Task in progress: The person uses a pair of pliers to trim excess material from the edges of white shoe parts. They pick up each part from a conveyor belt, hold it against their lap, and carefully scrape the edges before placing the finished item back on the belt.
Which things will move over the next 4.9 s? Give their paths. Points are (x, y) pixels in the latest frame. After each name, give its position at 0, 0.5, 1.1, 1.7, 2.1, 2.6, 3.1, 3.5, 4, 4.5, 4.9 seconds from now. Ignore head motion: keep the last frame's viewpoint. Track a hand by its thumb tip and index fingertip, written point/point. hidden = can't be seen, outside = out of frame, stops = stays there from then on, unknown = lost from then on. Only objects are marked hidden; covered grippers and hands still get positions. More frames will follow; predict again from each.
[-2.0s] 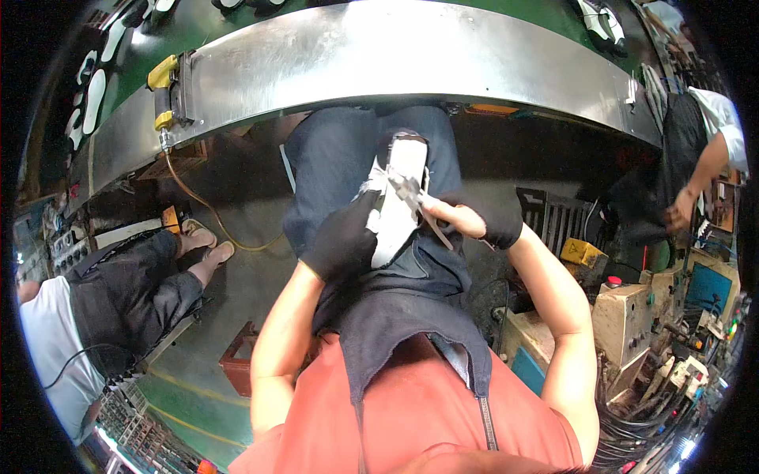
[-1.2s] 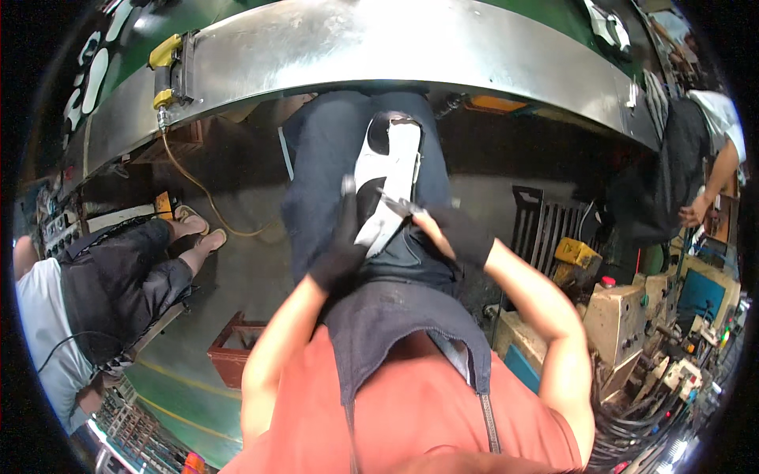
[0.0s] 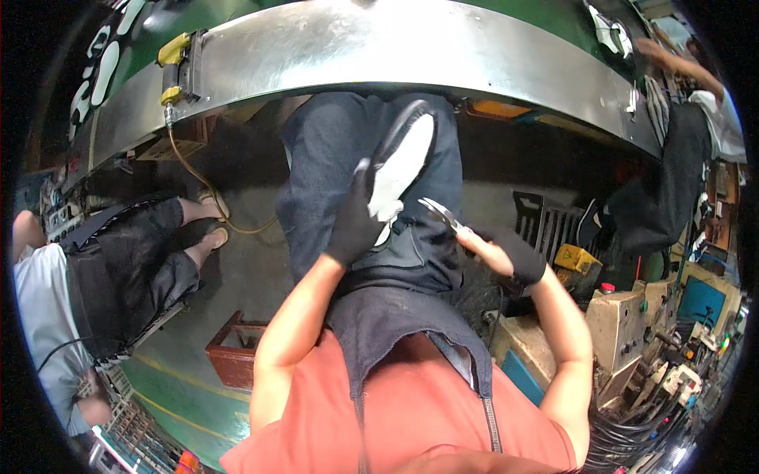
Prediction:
metal pliers: (444, 216) (393, 195) (413, 184) (401, 201) (423, 173) (437, 184) (436, 159) (460, 185) (399, 183) (386, 169) (384, 175)
black and white shoe: (398, 168) (386, 160) (378, 166) (394, 164) (388, 169) outside outside stops
black and white shoe: hidden hidden hidden hidden outside outside outside (348, 182) (382, 172) (378, 152) (375, 155)
left hand: (395, 202)/(367, 162) (369, 183)/(381, 167) (346, 158)/(367, 148) (390, 171)/(379, 146) (402, 205)/(379, 141) outside outside (352, 172)/(345, 143) (376, 112)/(406, 129) (377, 108)/(401, 121) (369, 119)/(396, 133)
right hand: (461, 233)/(455, 240) (415, 200)/(432, 182) (425, 200)/(436, 211) (433, 223)/(454, 213) (434, 197)/(433, 209) (444, 188)/(420, 205) (442, 161)/(426, 170) (466, 193)/(440, 214) (419, 187)/(387, 207) (385, 188)/(380, 196) (384, 195)/(378, 205)

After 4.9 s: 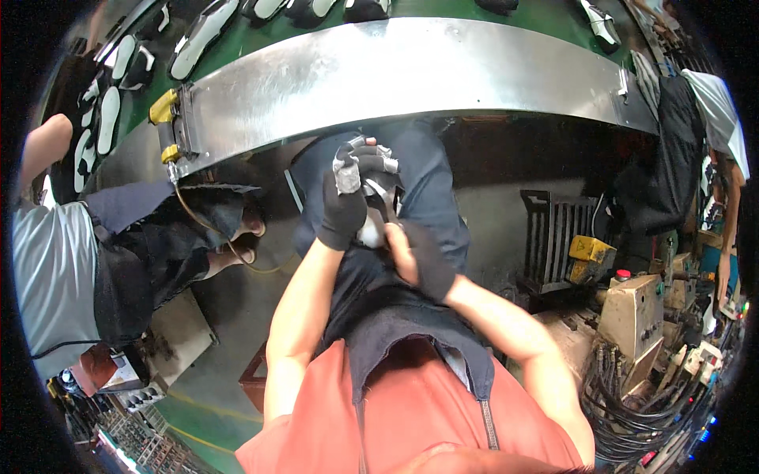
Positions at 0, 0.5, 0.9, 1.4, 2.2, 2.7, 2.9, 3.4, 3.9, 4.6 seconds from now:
metal pliers: (389, 211) (401, 291) (398, 195) (401, 224) (393, 262) (412, 245) (364, 308) (465, 256) (407, 250) (382, 284)
black and white shoe: (376, 201) (381, 245) (375, 223) (383, 217) (388, 214) (394, 217) (394, 207) (341, 255) (411, 202) (387, 188)
left hand: (365, 168)/(394, 173) (363, 235)/(361, 217) (362, 201)/(352, 185) (378, 214)/(378, 188) (362, 241)/(381, 231) (375, 261)/(391, 254) (403, 259)/(375, 234) (331, 266)/(304, 222) (398, 257)/(376, 225) (381, 209)/(376, 189)
right hand: (391, 232)/(388, 240) (404, 304)/(391, 289) (401, 182)/(397, 216) (408, 238)/(415, 244) (414, 272)/(428, 272) (421, 262)/(433, 261) (397, 308)/(413, 286) (472, 273)/(474, 278) (421, 259)/(442, 257) (410, 270)/(421, 254)

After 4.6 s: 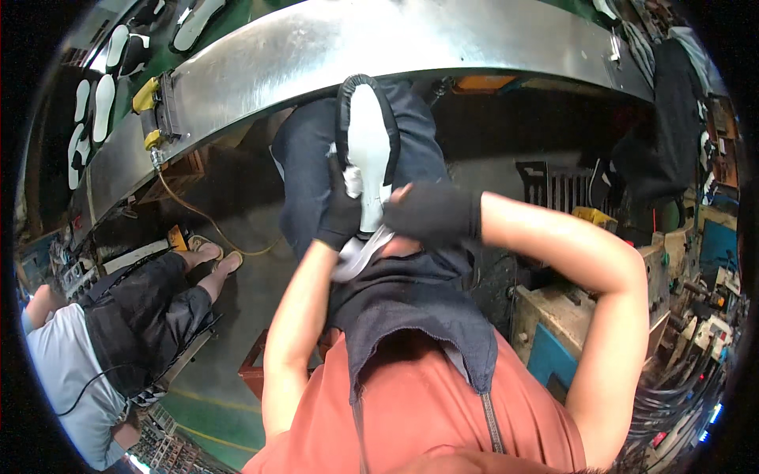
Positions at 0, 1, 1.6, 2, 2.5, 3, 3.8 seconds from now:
metal pliers: (365, 252) (355, 219) (437, 145) (396, 191) (452, 162) (412, 154) (433, 167)
black and white shoe: (368, 154) (385, 159) (352, 197) (355, 198) (320, 147) outside outside
black and white shoe: hidden hidden hidden outside outside outside (327, 194)
left hand: (362, 175)/(357, 157) (396, 198)/(362, 151) (339, 203)/(359, 194) (367, 215)/(365, 188) (327, 152)/(314, 125) outside (289, 154)/(289, 137)
right hand: (395, 235)/(406, 218) (383, 233)/(403, 213) (428, 163)/(416, 187) (411, 216)/(412, 239) (452, 183)/(434, 207) (418, 156)/(406, 188) (443, 184)/(422, 207)

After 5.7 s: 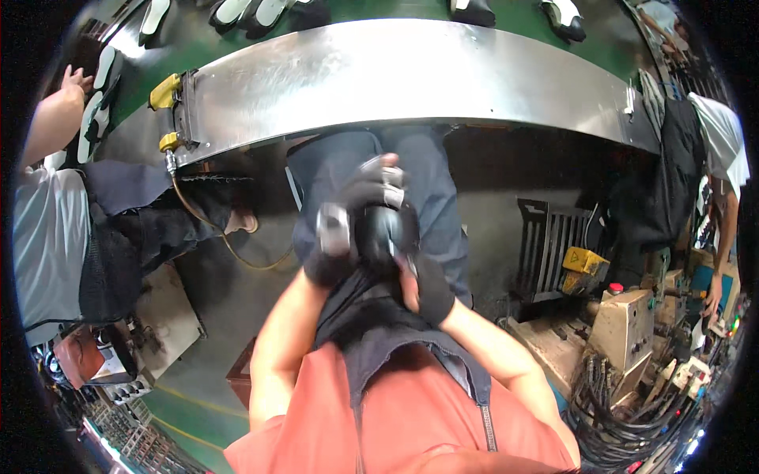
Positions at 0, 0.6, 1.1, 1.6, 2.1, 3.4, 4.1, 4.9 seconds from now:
metal pliers: (396, 246) (421, 299) (417, 203) (416, 237) (419, 252) (400, 258) (381, 303) (381, 267)
black and white shoe: (384, 225) (390, 248) (392, 224) (401, 222) (401, 221) (409, 201) (376, 188) (391, 187)
left hand: (351, 199)/(396, 192) (349, 214)/(378, 198) (377, 212)/(362, 190) (395, 233)/(383, 198) (400, 257)/(377, 222) (405, 265)/(383, 225) (376, 223)/(367, 199) (391, 217)/(375, 178)
right hand: (394, 272)/(388, 258) (420, 306)/(420, 287) (428, 197)/(413, 223) (432, 249)/(432, 260) (434, 267)/(438, 264) (421, 263)/(442, 259) (419, 274)/(423, 258) (423, 263)/(445, 247)

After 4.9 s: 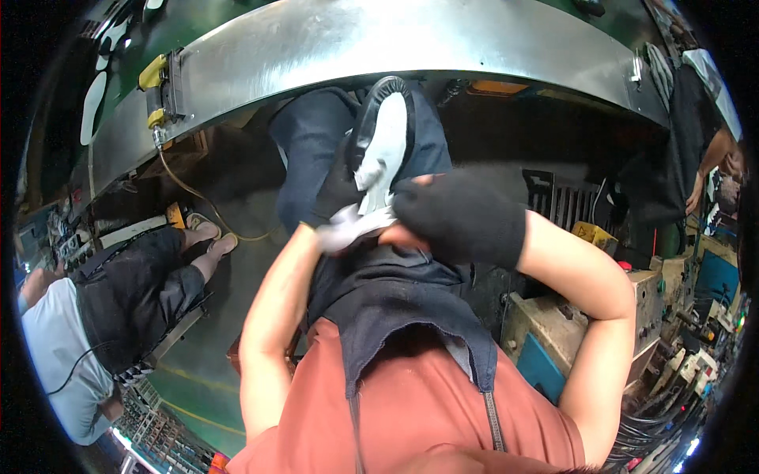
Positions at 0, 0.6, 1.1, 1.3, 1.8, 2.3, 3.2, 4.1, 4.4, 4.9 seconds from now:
metal pliers: (361, 226) (400, 162) (433, 202) (420, 168) (422, 150) (439, 192) (399, 205) (397, 216) (415, 198) (393, 181)
black and white shoe: (381, 148) (383, 162) (216, 59) (181, 10) (199, 0) stops
black and white shoe: hidden hidden outside outside outside (300, 151) (355, 186) (355, 192) (361, 192) (363, 175)
left hand: (378, 177)/(361, 138) (391, 190)/(367, 140) (204, 52)/(213, 49) outside outside (260, 135)/(251, 104) (319, 127)/(364, 136) (332, 142)/(375, 143) (342, 142)/(374, 144) (345, 124)/(373, 125)
right hand: (405, 221)/(432, 206) (419, 187)/(428, 194) (434, 209)/(424, 233) (429, 171)/(417, 192) (426, 155)/(419, 165) (445, 196)/(428, 205) (415, 212)/(386, 227) (413, 220)/(381, 250) (420, 214)/(411, 225) (398, 205)/(393, 221)

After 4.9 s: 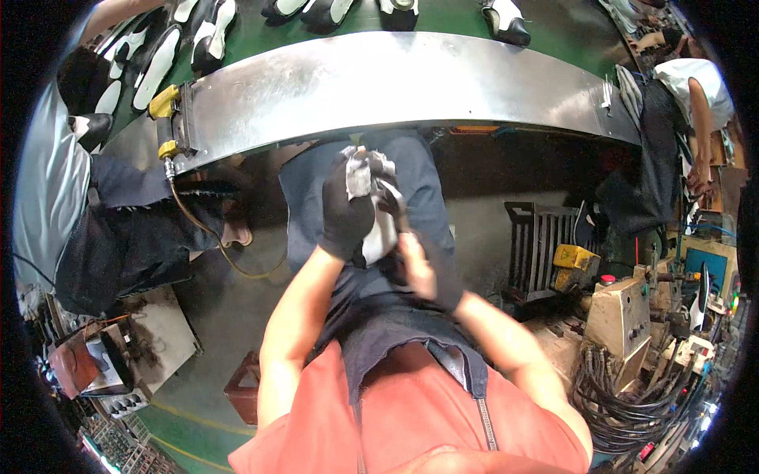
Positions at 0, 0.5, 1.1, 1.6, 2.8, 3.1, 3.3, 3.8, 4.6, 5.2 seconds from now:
metal pliers: (398, 218) (395, 215) (400, 240) (404, 260) (400, 190) (416, 198) (411, 223) (444, 207) (419, 252) (428, 251)
black and white shoe: (377, 213) (377, 215) (385, 275) (376, 225) (380, 208) (389, 211) (394, 212) (390, 201) (403, 197) (398, 212)
left hand: (361, 168)/(383, 170) (363, 167)/(387, 171) (364, 274)/(394, 249) (385, 222)/(386, 210) (378, 195)/(353, 173) (375, 234)/(364, 208) (382, 243)/(379, 209) (401, 203)/(368, 172) (403, 245)/(367, 226) (405, 268)/(359, 231)
right hand: (404, 239)/(399, 253) (400, 236)/(391, 259) (417, 329)/(409, 312) (411, 280)/(392, 284) (409, 188)/(400, 220) (426, 194)/(410, 220) (427, 228)/(429, 236) (456, 227)/(463, 226) (429, 267)/(434, 268) (429, 272)/(429, 281)

